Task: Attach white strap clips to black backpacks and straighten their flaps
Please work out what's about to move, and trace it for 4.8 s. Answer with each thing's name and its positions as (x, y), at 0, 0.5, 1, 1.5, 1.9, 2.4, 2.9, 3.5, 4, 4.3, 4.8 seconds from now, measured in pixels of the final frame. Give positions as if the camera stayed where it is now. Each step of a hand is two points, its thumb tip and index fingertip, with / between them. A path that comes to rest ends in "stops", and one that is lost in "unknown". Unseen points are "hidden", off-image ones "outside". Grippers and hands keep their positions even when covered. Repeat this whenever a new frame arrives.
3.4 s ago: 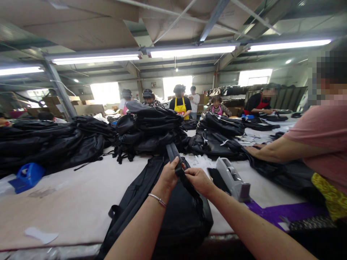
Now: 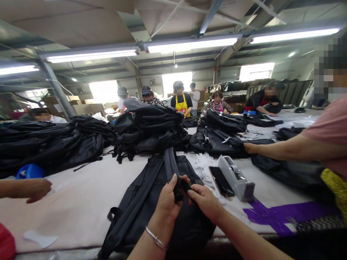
black backpack: (162, 208) (163, 206) (163, 204) (165, 202) (166, 202) (166, 202) (162, 203) (161, 204) (162, 203) stops
left hand: (176, 173)/(180, 176) (170, 193)/(174, 195) (178, 209)/(178, 209) (172, 208)/(175, 209) (174, 209)/(178, 211) (175, 207)/(172, 210) (171, 207)/(171, 206) (175, 214)/(173, 208) (179, 197)/(184, 206) (179, 199)/(181, 202) (174, 194)/(177, 200)
right hand: (188, 191)/(191, 202) (191, 197)/(185, 197) (189, 199)/(187, 200) (189, 189)/(186, 185) (187, 189)/(184, 183) (189, 190)/(189, 197) (178, 189)/(176, 197) (174, 187)/(176, 191) (177, 191)/(182, 194) (177, 191)/(181, 196) (185, 192)/(183, 195)

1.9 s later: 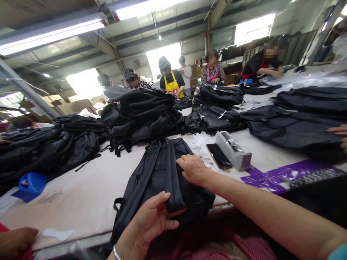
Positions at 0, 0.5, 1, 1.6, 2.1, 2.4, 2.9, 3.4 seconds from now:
left hand: (171, 194)/(176, 194) (171, 193)/(168, 195) (167, 193)/(167, 192) (172, 198)/(171, 191) (175, 181)/(181, 188) (176, 182)/(178, 185) (170, 179)/(174, 184) (167, 181)/(172, 184)
right hand: (184, 171)/(180, 166) (185, 173)/(185, 179) (175, 173)/(173, 181) (170, 172)/(172, 175) (173, 175)/(178, 178) (173, 176)/(178, 179) (180, 175)/(179, 178) (181, 172)/(178, 176)

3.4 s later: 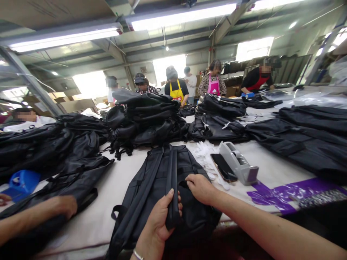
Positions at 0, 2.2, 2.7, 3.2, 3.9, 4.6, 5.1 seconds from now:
black backpack: (165, 198) (165, 172) (165, 173) (164, 185) (164, 198) stops
right hand: (188, 182)/(184, 186) (185, 189)/(182, 186) (189, 193)/(185, 189) (188, 192)/(185, 194) (184, 186)/(184, 189) (183, 184)/(179, 185) (183, 185)/(177, 178)

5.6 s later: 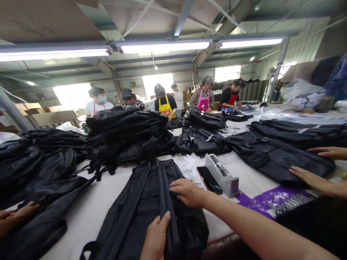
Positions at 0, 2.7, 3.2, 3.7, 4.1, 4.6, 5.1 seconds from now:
black backpack: (151, 214) hidden (159, 180) (152, 200) (147, 226) (147, 213) (144, 225)
white strap clip: hidden hidden hidden (170, 194) (175, 213) (170, 217) (164, 222)

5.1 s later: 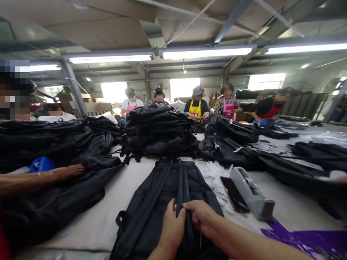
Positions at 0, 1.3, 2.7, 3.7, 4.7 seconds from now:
white strap clip: (188, 217) (180, 211) (179, 213) (183, 211) (184, 212)
left hand: (185, 208)/(175, 199) (186, 212)/(187, 213) (186, 215)/(190, 216) (188, 215)/(191, 219) (185, 208)/(191, 221)
right hand: (186, 205)/(186, 210) (192, 210)/(192, 210) (179, 210)/(176, 213) (179, 196)/(183, 202) (189, 209)/(191, 217)

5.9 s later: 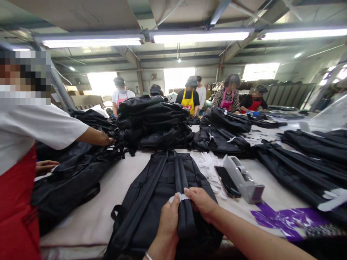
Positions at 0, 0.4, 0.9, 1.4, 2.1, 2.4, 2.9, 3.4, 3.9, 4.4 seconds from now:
black backpack: (164, 205) (164, 207) (164, 204) (164, 205) (164, 206) (164, 207) (163, 208) (168, 202) (176, 207) (179, 215)
white strap clip: (179, 197) (178, 200) (177, 202) (177, 201) (175, 202) (176, 202) (176, 205) (181, 203) (181, 203) hidden
left hand: (180, 193)/(185, 199) (182, 194)/(187, 203) (183, 195)/(186, 204) (180, 195)/(184, 203) (172, 196)/(179, 206) (173, 199)/(180, 208) (174, 201)/(180, 210) (138, 216)/(133, 205) (147, 224)/(145, 219) (135, 141)/(146, 142)
right hand: (185, 188)/(191, 199) (183, 194)/(191, 202) (184, 194)/(190, 205) (183, 193)/(191, 203) (182, 198)/(183, 204) (178, 197)/(183, 204) (181, 200)/(183, 207) (200, 229)/(184, 225) (237, 237)/(209, 221) (163, 207)/(157, 197)

